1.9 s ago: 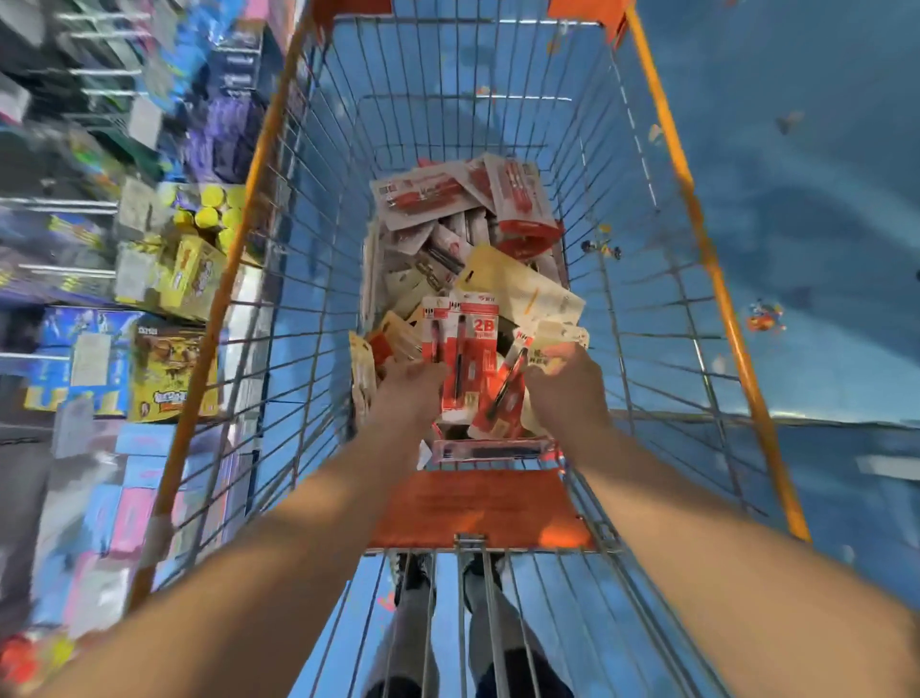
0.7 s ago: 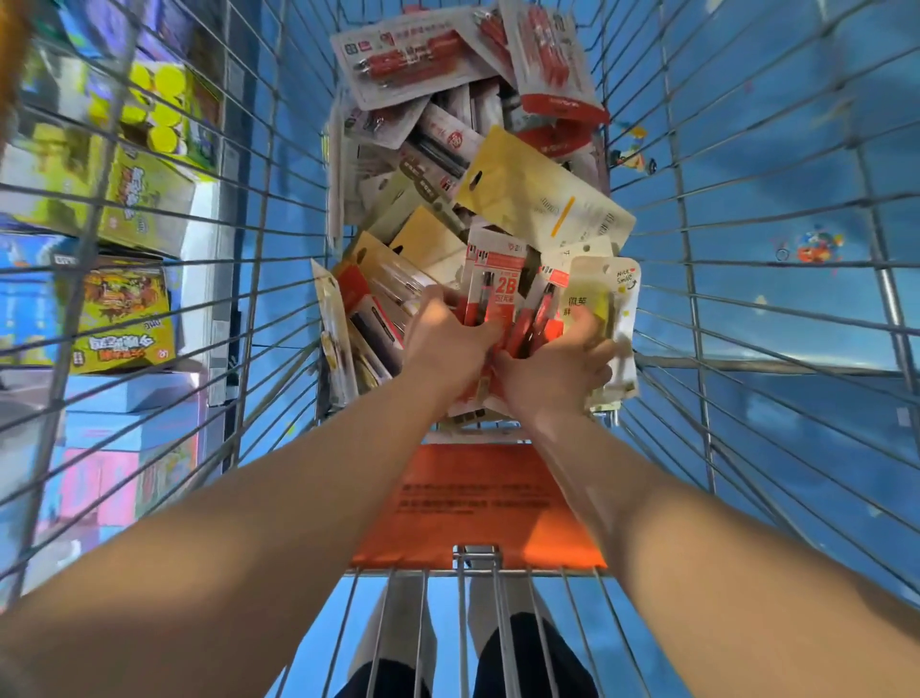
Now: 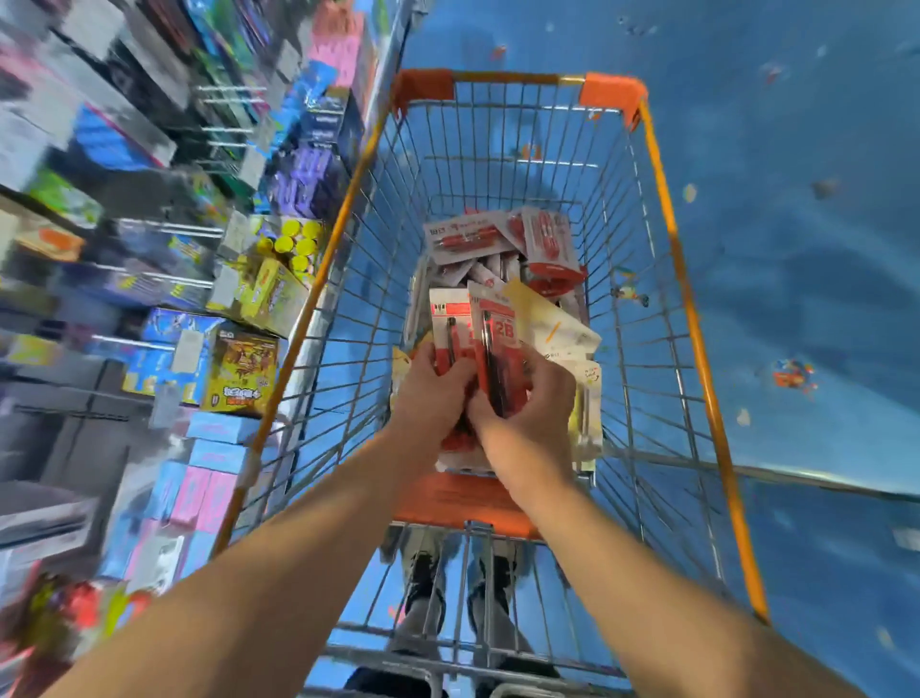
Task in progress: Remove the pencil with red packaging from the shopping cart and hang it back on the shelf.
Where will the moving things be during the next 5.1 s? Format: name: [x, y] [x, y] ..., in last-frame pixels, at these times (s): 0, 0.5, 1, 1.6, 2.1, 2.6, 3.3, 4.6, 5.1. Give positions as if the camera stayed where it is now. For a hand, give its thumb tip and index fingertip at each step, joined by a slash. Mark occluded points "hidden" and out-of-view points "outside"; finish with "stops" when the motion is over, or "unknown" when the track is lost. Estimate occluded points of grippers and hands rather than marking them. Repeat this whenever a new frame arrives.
red 2B pencil pack: [500, 357] [289, 326] outside hidden hidden hidden hidden hidden hidden
red 2B pencil pack: [457, 360] [166, 344] hidden hidden hidden hidden hidden hidden hidden
red 2B pencil pack: [401, 371] [106, 352] hidden hidden hidden hidden hidden hidden hidden
left hand: [476, 354]/[469, 348] [286, 369]/[282, 343] unknown
right hand: [477, 390]/[517, 346] [246, 469]/[285, 331] unknown

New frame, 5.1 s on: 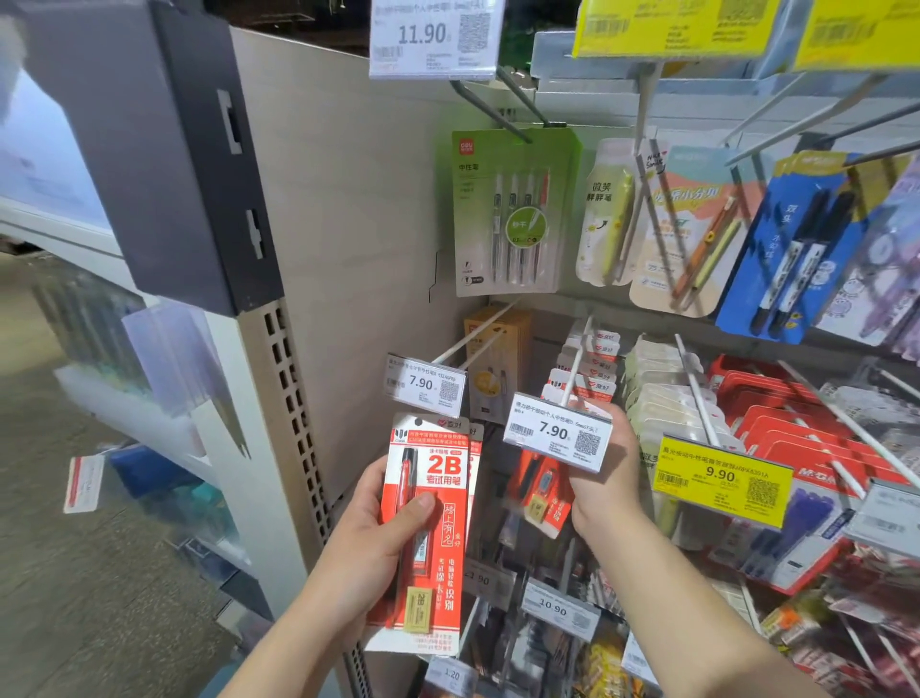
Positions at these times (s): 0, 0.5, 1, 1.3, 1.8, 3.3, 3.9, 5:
red 2B pencil pack: [548, 478] [546, 454] [547, 468] hidden hidden hidden hidden hidden
red 2B pencil pack: [428, 533] [437, 545] [455, 548] [468, 555] [500, 561] [544, 512] [543, 510] [549, 472]
left hand: [437, 497]/[418, 461] [447, 507]/[428, 468] [464, 509]/[448, 470] [480, 518]/[465, 477] [519, 542]/[505, 482] [450, 500]/[435, 452] [440, 499]/[425, 450] [446, 498]/[435, 454]
right hand: [574, 404]/[569, 401] [595, 396]/[573, 404] [540, 436]/[554, 439] [557, 476]/[553, 478] [543, 478]/[548, 455] [533, 442]/[549, 423] [548, 448]/[558, 419] [559, 441]/[560, 439]

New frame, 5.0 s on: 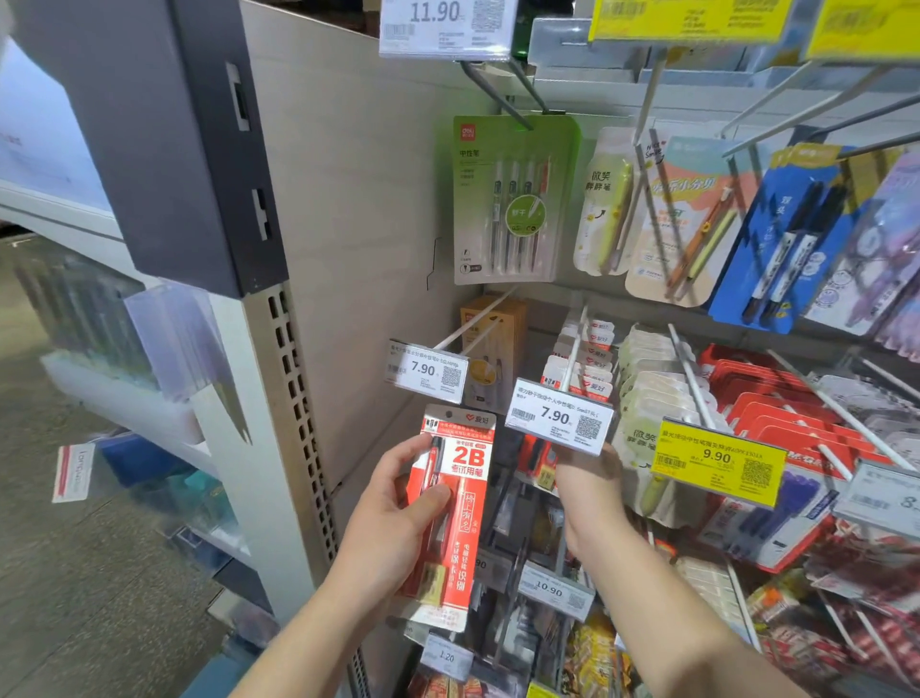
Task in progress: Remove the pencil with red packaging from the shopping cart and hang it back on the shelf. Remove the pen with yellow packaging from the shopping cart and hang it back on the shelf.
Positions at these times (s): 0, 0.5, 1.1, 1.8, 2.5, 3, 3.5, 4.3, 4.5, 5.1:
red 2B pencil pack: [446, 518] [504, 549] [544, 536] [544, 510] [545, 475] [545, 456] [554, 448] hidden hidden hidden
left hand: [446, 483]/[435, 440] [507, 520]/[489, 444] [525, 454]/[542, 458] [539, 420]/[554, 419] unknown
right hand: [555, 428]/[557, 426] [535, 448]/[521, 450] [539, 451]/[542, 430] [543, 421]/[557, 401] unknown

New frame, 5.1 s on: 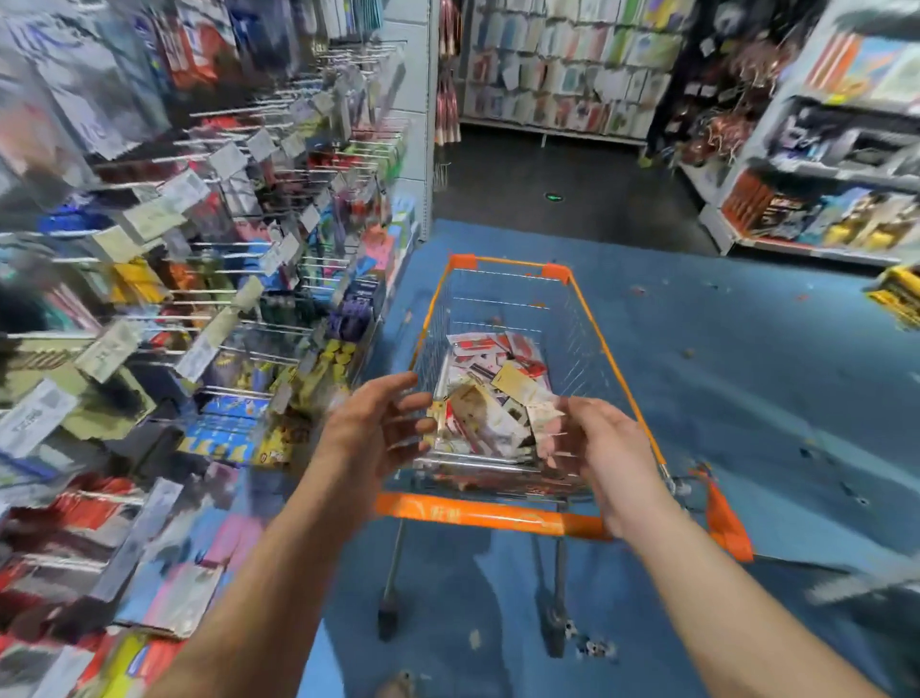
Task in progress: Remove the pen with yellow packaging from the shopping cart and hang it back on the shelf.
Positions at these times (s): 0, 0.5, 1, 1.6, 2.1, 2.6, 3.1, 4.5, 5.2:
yellow gel pen pack: hidden hidden [487, 394] [487, 394] [487, 394] [469, 400] [467, 404] [513, 314] [461, 285]
yellow gel pen pack: hidden hidden hidden [479, 385] [479, 385] [468, 392] [465, 393] [520, 316] [465, 295]
bunch of red and yellow pen packs: hidden hidden [447, 440] [447, 440] [445, 427] [441, 431] [433, 424] [476, 328] [420, 312]
left hand: [407, 381]/[419, 381] [446, 340]/[458, 344] [461, 378]/[470, 383] [470, 431]/[436, 443] [481, 430]/[428, 430] [473, 437]/[433, 432] [449, 449]/[434, 436] [494, 343]/[473, 342] [461, 323]/[456, 324]
right hand: [568, 405]/[554, 407] [578, 363]/[569, 364] [536, 368]/[532, 375] [496, 405]/[498, 407] [482, 423]/[487, 396] [462, 436]/[474, 420] [459, 439]/[464, 420] [514, 342]/[496, 348] [460, 318]/[474, 282]

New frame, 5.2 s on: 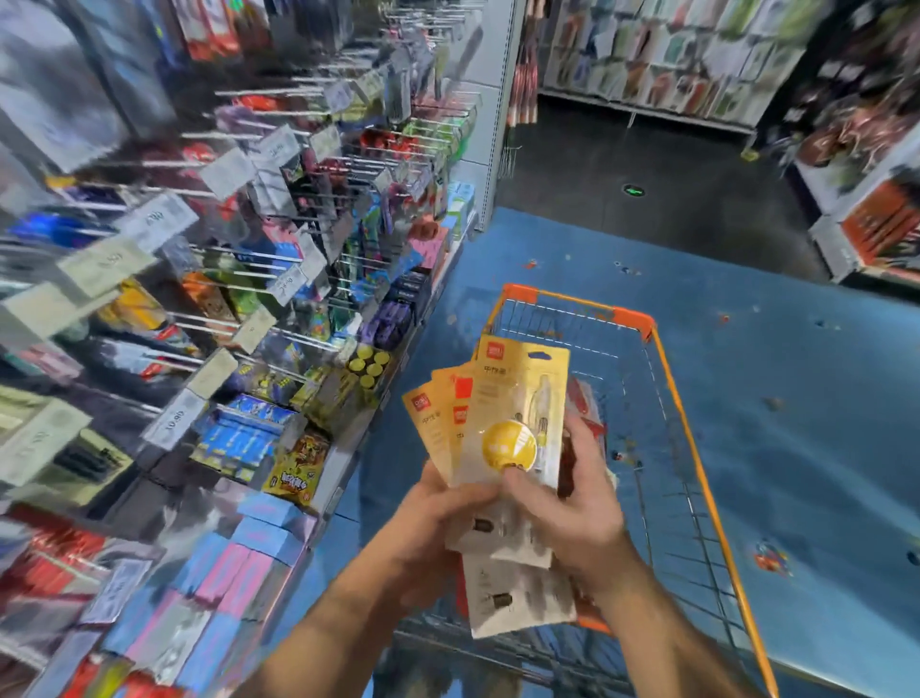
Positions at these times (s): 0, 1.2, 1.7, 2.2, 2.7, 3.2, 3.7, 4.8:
bunch of red and yellow pen packs: [448, 439] outside hidden hidden hidden hidden hidden hidden
left hand: [505, 491]/[498, 456] outside unknown
right hand: [504, 469]/[533, 408] outside unknown

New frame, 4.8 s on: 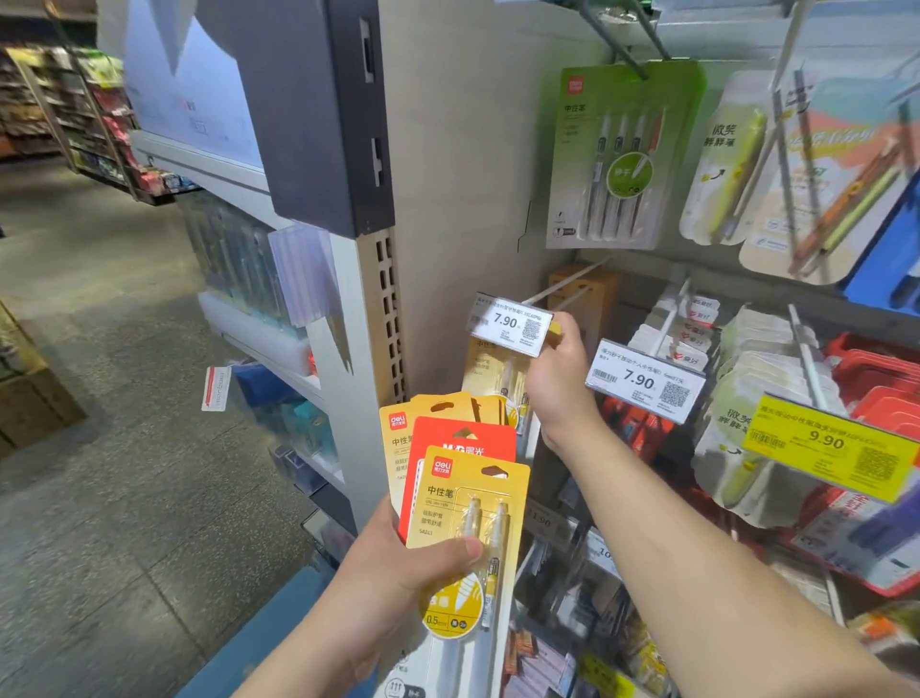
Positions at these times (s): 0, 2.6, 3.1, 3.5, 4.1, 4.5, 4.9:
yellow gel pen pack: [506, 377] [563, 340] stops
yellow gel pen pack: [454, 593] [452, 594] [496, 596] [544, 583] [557, 578] [580, 539] [595, 483]
bunch of red and yellow pen packs: [414, 482] [412, 486] [446, 498] [486, 490] [489, 516] [482, 558] [451, 563]
left hand: [483, 561]/[455, 501] [484, 567]/[451, 506] [515, 558]/[499, 508] [501, 479]/[527, 493] [548, 511]/[543, 510] [505, 523]/[487, 498] [477, 518]/[456, 498]
right hand: [518, 329]/[519, 321] [542, 373]/[559, 363] [559, 469]/[551, 500] [596, 487]/[576, 479] [597, 477]/[575, 471] [583, 441]/[572, 437] [612, 394]/[613, 378]

